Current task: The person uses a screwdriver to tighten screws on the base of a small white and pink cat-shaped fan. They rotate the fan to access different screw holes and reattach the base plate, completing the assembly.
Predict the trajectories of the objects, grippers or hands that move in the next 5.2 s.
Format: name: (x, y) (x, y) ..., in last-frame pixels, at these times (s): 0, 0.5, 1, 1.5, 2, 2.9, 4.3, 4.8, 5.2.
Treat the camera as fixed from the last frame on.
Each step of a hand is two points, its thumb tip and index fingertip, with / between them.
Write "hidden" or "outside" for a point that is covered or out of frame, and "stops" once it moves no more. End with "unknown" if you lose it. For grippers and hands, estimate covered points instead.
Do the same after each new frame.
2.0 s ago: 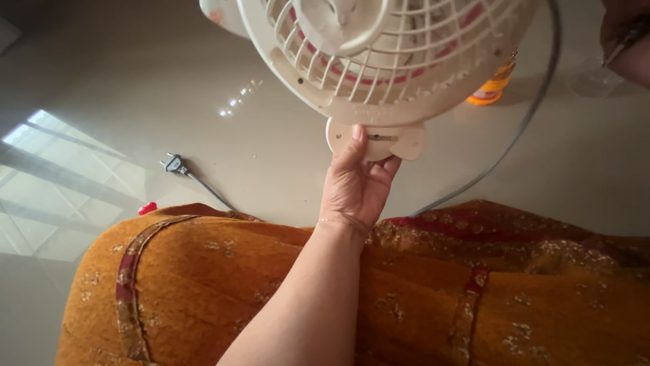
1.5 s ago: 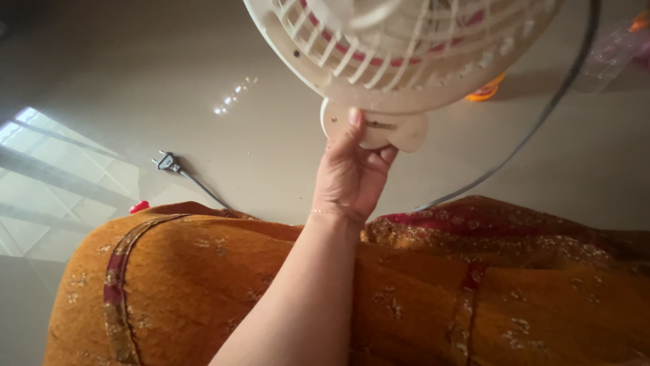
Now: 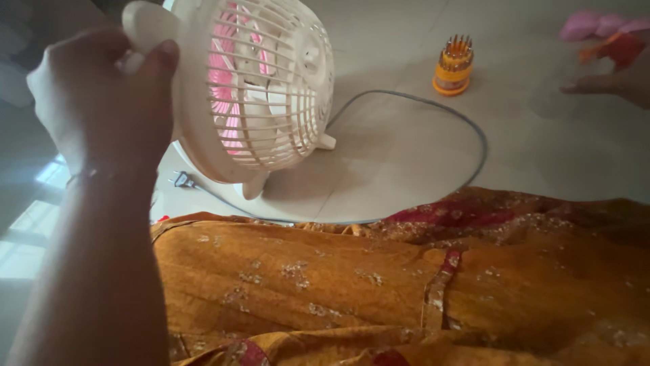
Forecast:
white and pink cat-shaped fan: (244, 91) (328, 120) (308, 134) (380, 152) (372, 151) (367, 164) (368, 156) (367, 163) (364, 166)
pink plastic bow: (601, 25) (601, 25) outside outside outside outside outside outside outside
red and orange screwdriver: (620, 49) (617, 27) outside outside outside outside outside outside outside
left hand: (168, 53)/(134, 41) (350, 41)/outside (396, 16)/outside outside outside (351, 2)/outside outside outside outside
right hand: (568, 83)/(569, 37) (556, 73)/(564, 44) (639, 27)/(646, 42) outside outside outside outside outside outside

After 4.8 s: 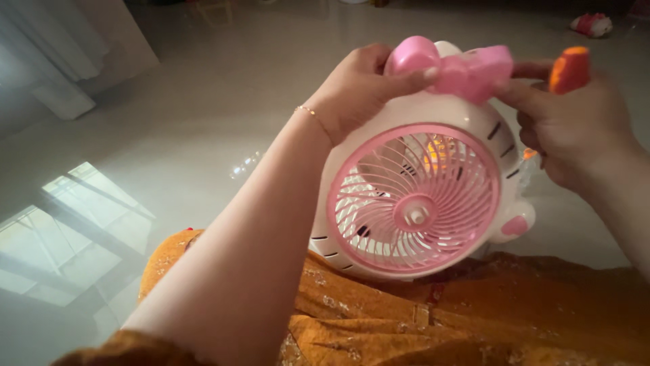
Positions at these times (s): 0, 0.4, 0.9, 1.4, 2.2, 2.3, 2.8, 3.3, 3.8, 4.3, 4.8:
white and pink cat-shaped fan: (416, 191) (417, 191) (422, 191) (423, 197) (427, 194) (430, 192) (371, 154) (353, 185) (354, 160) stops
pink plastic bow: (452, 71) (458, 60) (462, 76) (466, 79) (469, 85) (470, 82) (368, 112) (355, 260) (370, 230) (370, 238) (373, 238)
red and orange screwdriver: (569, 73) (582, 52) (570, 75) (564, 75) (589, 79) (586, 62) (473, 101) (408, 255) (521, 226) (522, 202) (559, 209)
left hand: (432, 74)/(417, 68) (441, 69)/(422, 63) (446, 69)/(434, 70) (451, 79)/(444, 68) (452, 92)/(436, 71) (445, 92)/(429, 68) (344, 126)/(324, 71) (337, 225)/(359, 223) (358, 207)/(362, 203) (362, 216)/(360, 215) (368, 217)/(366, 217)
right hand: (499, 84)/(498, 77) (512, 65)/(516, 70) (514, 79)/(506, 80) (515, 73)/(515, 96) (514, 82)/(506, 100) (506, 87)/(499, 95) (410, 127)/(417, 92) (382, 261)/(372, 226) (498, 218)/(499, 223) (506, 195)/(502, 200) (535, 228)/(564, 230)

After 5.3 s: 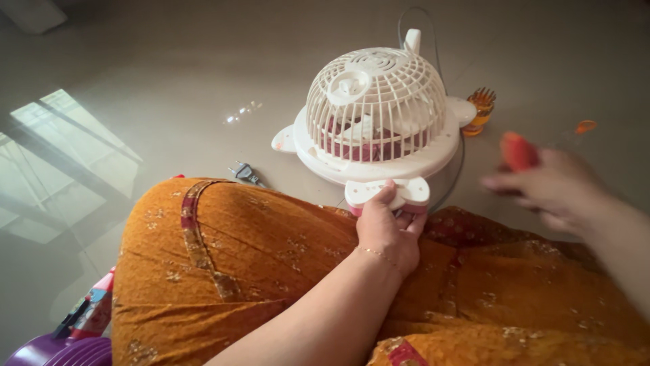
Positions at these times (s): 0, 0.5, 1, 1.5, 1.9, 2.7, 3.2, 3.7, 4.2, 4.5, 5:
pink plastic bow: (390, 209) (385, 209) (386, 210) (384, 209) (384, 209) (379, 206) stops
red and orange screwdriver: (519, 155) (442, 165) (446, 136) (447, 134) (451, 139) (440, 160) (441, 156) (444, 156) (449, 162) (440, 156) (439, 154)
right hand: (491, 185)/(507, 168) (426, 186)/(428, 171) (432, 151)/(437, 147) (444, 132)/(442, 121) (448, 138)/(447, 125) (417, 143)/(421, 146) (419, 156)/(426, 132) (435, 148)/(438, 129) (445, 146)/(445, 136) (420, 165)/(420, 131) (423, 158)/(424, 137)

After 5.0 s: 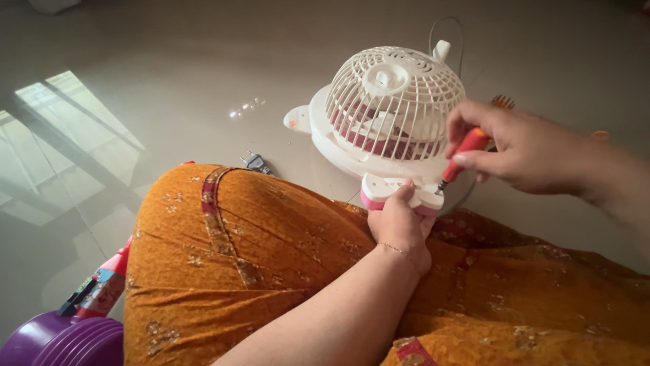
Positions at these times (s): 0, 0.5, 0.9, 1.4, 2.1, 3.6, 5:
white and pink cat-shaped fan: (391, 116) (390, 115) (391, 116) (394, 116) (391, 117) (392, 117) (350, 50)
pink plastic bow: (389, 204) (388, 202) (387, 202) (389, 204) (388, 203) (389, 202) (319, 83)
red and orange screwdriver: (464, 154) (472, 161) (472, 162) (457, 180) (471, 159) (463, 166) (631, 159)
left hand: (407, 183)/(402, 176) (405, 181)/(398, 175) (406, 184)/(398, 178) (409, 185)/(396, 177) (409, 186)/(401, 181) (408, 184)/(402, 178) (296, 69)/(324, 72)
right hand: (449, 156)/(449, 136) (466, 174)/(465, 152) (459, 178)/(462, 152) (451, 172)/(461, 153) (461, 163)/(470, 142) (458, 182)/(446, 176) (531, 129)/(557, 116)

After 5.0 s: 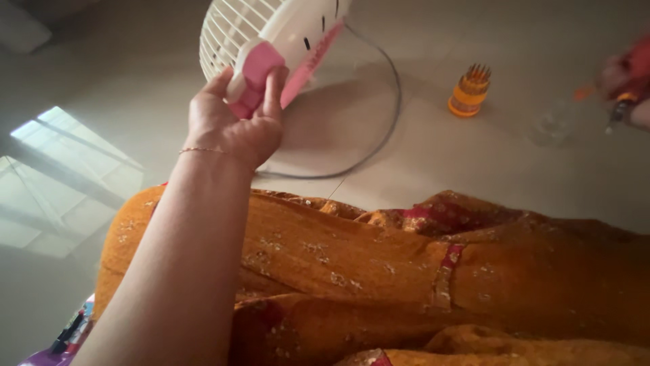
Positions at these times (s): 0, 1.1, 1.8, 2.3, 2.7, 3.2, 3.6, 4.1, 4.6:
white and pink cat-shaped fan: (276, 36) (332, 86) (311, 85) (304, 90) (306, 89) (311, 85) (315, 86) (308, 89) (307, 90)
pink plastic bow: (254, 79) (361, 155) (344, 169) (363, 168) (368, 168) (374, 167) stops
red and orange screwdriver: (632, 81) (504, 76) (475, 20) (317, 118) (314, 126) (318, 165) (352, 141) (332, 84) (347, 84)
left hand: (221, 71)/(258, 66) (338, 127)/(348, 124) (344, 149)/(335, 148) (313, 151)/(327, 148) (320, 155)/(333, 145) (323, 156)/(337, 146) (319, 153)/(333, 144) (320, 150)/(337, 143) (329, 145)/(346, 149)
right hand: (507, 73)/(537, 50) (481, 92)/(499, 87) (455, 52)/(462, 41) (321, 155)/(311, 138) (316, 160)/(306, 142) (314, 181)/(308, 159) (326, 161)/(325, 147) (316, 58)/(318, 67) (330, 61)/(333, 61)

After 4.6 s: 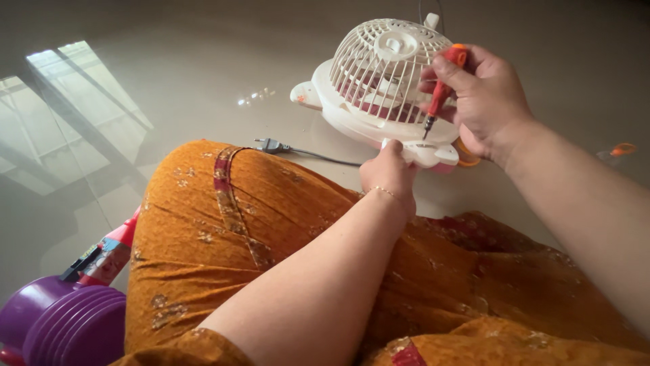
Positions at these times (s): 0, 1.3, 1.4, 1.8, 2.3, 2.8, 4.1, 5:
red and orange screwdriver: (444, 86) (426, 93) (428, 94) (423, 99) (423, 99) (411, 101) (424, 115) (414, 106)
right hand: (439, 62)/(437, 63) (419, 82)/(420, 78) (421, 85)/(420, 85) (408, 97)/(414, 74) (419, 96)/(407, 70) (406, 101)/(394, 88) (412, 98)/(430, 89) (410, 85)/(427, 97)

